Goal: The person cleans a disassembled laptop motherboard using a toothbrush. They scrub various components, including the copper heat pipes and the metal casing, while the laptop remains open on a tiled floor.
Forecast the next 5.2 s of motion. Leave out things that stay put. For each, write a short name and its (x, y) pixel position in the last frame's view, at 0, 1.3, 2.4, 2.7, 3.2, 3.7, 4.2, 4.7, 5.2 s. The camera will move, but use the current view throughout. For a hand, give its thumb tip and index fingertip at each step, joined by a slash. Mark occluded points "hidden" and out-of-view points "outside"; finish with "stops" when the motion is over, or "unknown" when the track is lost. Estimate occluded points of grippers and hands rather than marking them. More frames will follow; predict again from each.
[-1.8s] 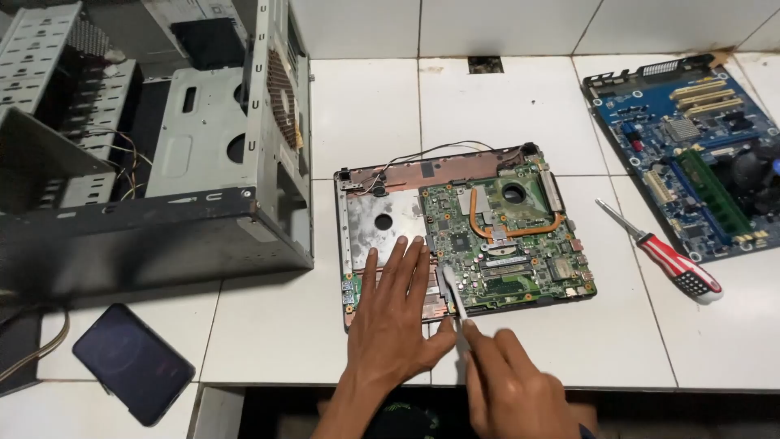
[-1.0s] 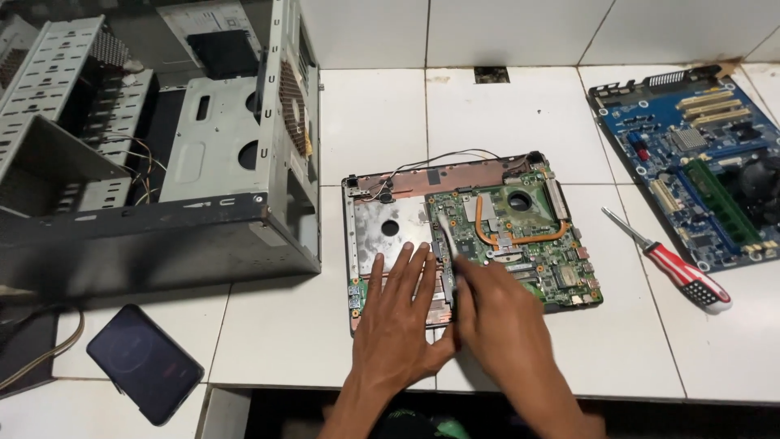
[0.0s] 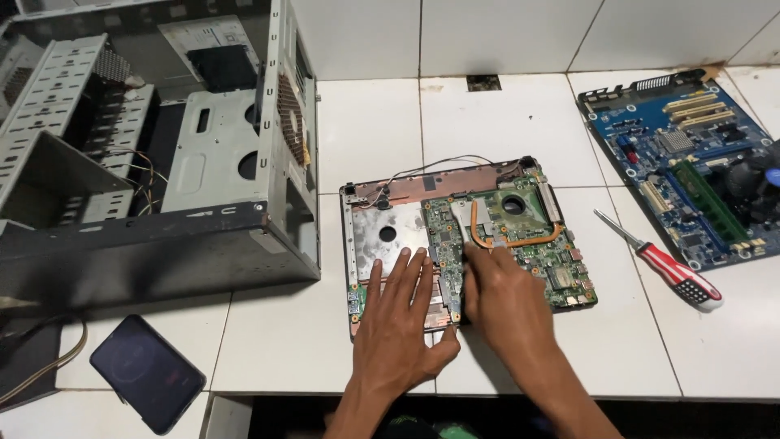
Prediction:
white and purple toothbrush: (467, 240) (458, 272) (505, 285) (497, 308) (483, 320) (481, 344) (494, 348) (469, 347) (467, 344)
right hand: (470, 270)/(467, 247) (474, 315)/(461, 282) (537, 330)/(520, 293) (523, 360)/(505, 323) (510, 368)/(490, 332) (517, 379)/(489, 357) (528, 376)/(501, 361) (485, 397)/(484, 357) (478, 387)/(478, 357)

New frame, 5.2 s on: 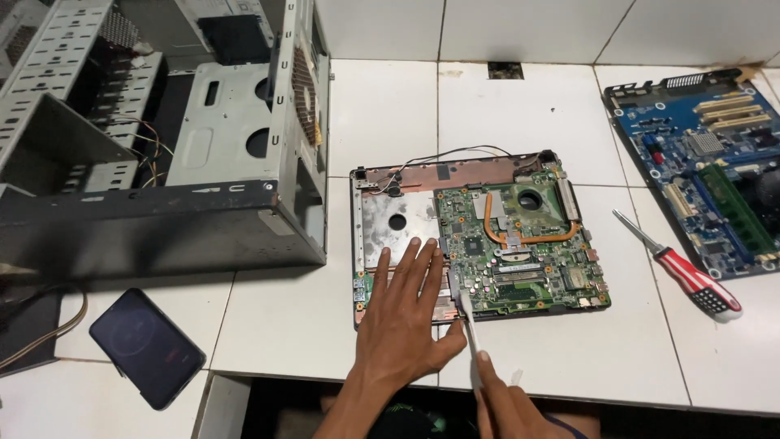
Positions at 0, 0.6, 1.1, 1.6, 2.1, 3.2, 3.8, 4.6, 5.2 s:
white and purple toothbrush: (473, 340) (468, 297) (474, 330) (497, 339) (504, 310) (545, 309) (561, 269) (591, 271) (644, 314)
right hand: (481, 385)/(484, 355) (469, 351)/(473, 308) (483, 368)/(480, 343) (509, 385)/(499, 346) (517, 363)/(511, 324) (545, 352)/(551, 320) (614, 289)/(579, 267) (640, 295)/(613, 275) (697, 341)/(675, 313)

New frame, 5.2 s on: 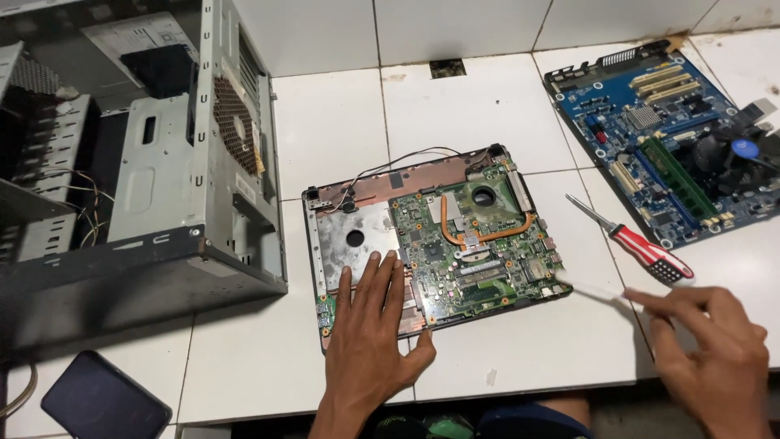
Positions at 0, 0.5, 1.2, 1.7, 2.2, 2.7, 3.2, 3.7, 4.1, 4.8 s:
white and purple toothbrush: (606, 294) (560, 262) (536, 270) (500, 298) (545, 363) (522, 319) (502, 307) (503, 311) (475, 322) (428, 334)
open laptop base with green motherboard: (434, 244) (434, 244) (435, 246) (438, 238) (453, 263) (441, 220) (430, 207) stops
left hand: (426, 330)/(402, 262) (425, 330)/(402, 263) (438, 332)/(402, 264) (398, 300)/(368, 246) (391, 292)/(357, 247) (433, 327)/(386, 248) (401, 309)/(388, 256) (397, 310)/(385, 259) (394, 321)/(386, 267) (396, 323)/(369, 251)
right hand: (658, 314)/(634, 289) (604, 288)/(582, 261) (542, 289)/(553, 234) (512, 291)/(522, 263) (547, 359)/(554, 300) (520, 346)/(538, 276) (544, 333)/(524, 304) (550, 331)/(524, 307) (507, 333)/(502, 326) (468, 366)/(443, 337)

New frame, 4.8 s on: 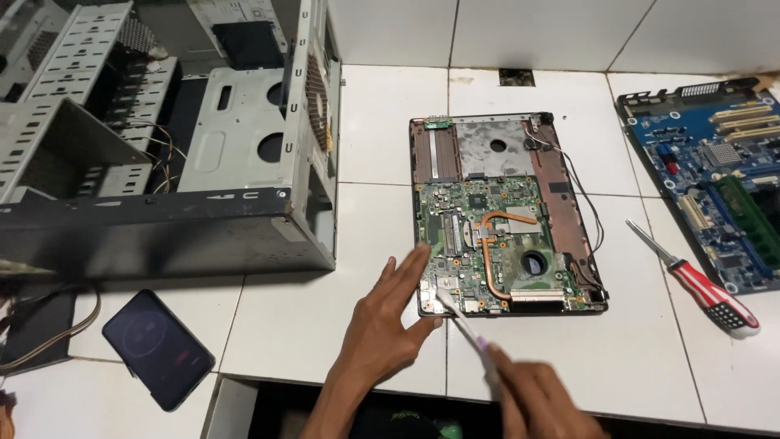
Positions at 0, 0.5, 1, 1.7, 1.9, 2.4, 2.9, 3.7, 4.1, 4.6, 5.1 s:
white and purple toothbrush: (472, 334) (448, 337) (475, 298) (475, 306) (502, 314) (507, 317) (525, 334) (618, 341) (594, 313) (559, 257) (559, 232)
left hand: (437, 319)/(425, 245) (436, 318)/(420, 251) (440, 316)/(421, 248) (441, 317)/(437, 264) stops
right hand: (508, 372)/(488, 340) (474, 370)/(462, 342) (487, 340)/(485, 305) (481, 351)/(482, 313) (529, 364)/(525, 321) (545, 356)/(522, 324) (566, 376)/(543, 341) (663, 380)/(642, 347) (637, 362)/(618, 322) (587, 301)/(577, 272) (594, 288)/(579, 238)

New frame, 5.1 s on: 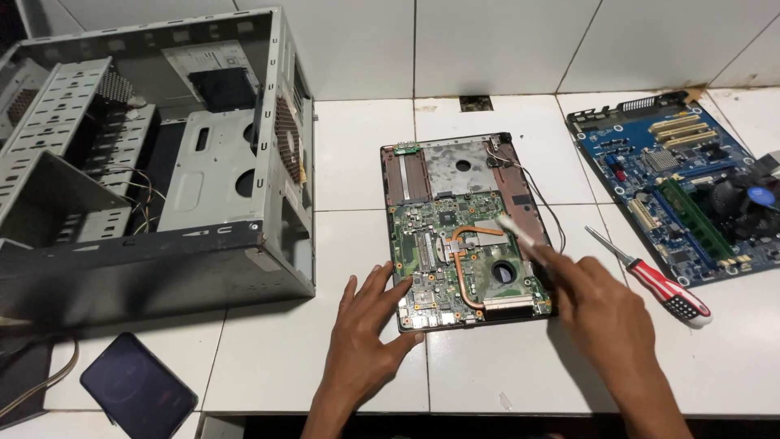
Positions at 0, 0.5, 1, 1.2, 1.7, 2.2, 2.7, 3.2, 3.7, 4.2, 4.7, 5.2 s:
white and purple toothbrush: (526, 241) (529, 238) (530, 248) (527, 240) (529, 236) (498, 214) (454, 221) (463, 314) (461, 323) (453, 318) (492, 338) (508, 342)
left hand: (423, 333)/(409, 279) (423, 333)/(409, 278) (423, 331)/(410, 278) (425, 331)/(409, 277) (425, 331)/(411, 277) (421, 332)/(410, 276) (421, 332)/(411, 278) (422, 330)/(402, 271) (422, 330)/(397, 262) (425, 330)/(400, 262) (425, 332)/(399, 266) (425, 329)/(403, 271)
right hand: (564, 292)/(545, 246) (553, 272)/(543, 248) (546, 289)/(540, 262) (543, 275)/(533, 257) (539, 278)/(538, 243) (513, 247)/(507, 220) (460, 256)/(460, 228) (491, 362)/(474, 319) (496, 376)/(472, 327) (514, 362)/(468, 318) (544, 372)/(504, 341) (560, 374)/(522, 342)

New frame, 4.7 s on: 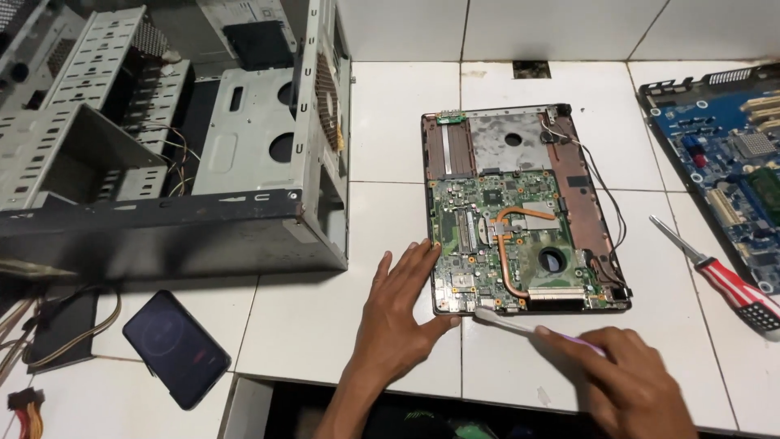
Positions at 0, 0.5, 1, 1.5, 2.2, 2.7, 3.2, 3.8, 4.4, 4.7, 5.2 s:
white and purple toothbrush: (530, 329) (548, 335) (554, 329) (645, 329) (593, 326) (588, 315) (598, 317) (603, 313) (618, 323) (611, 330) (608, 346)
right hand: (586, 371)/(545, 335) (604, 374)/(565, 337) (618, 368)/(570, 331) (705, 362)/(671, 328) (639, 352)/(611, 327) (636, 343)/(606, 316) (636, 338)/(617, 315) (653, 358)/(627, 312) (664, 374)/(632, 321) (630, 373)/(623, 332) (619, 399)/(619, 346)

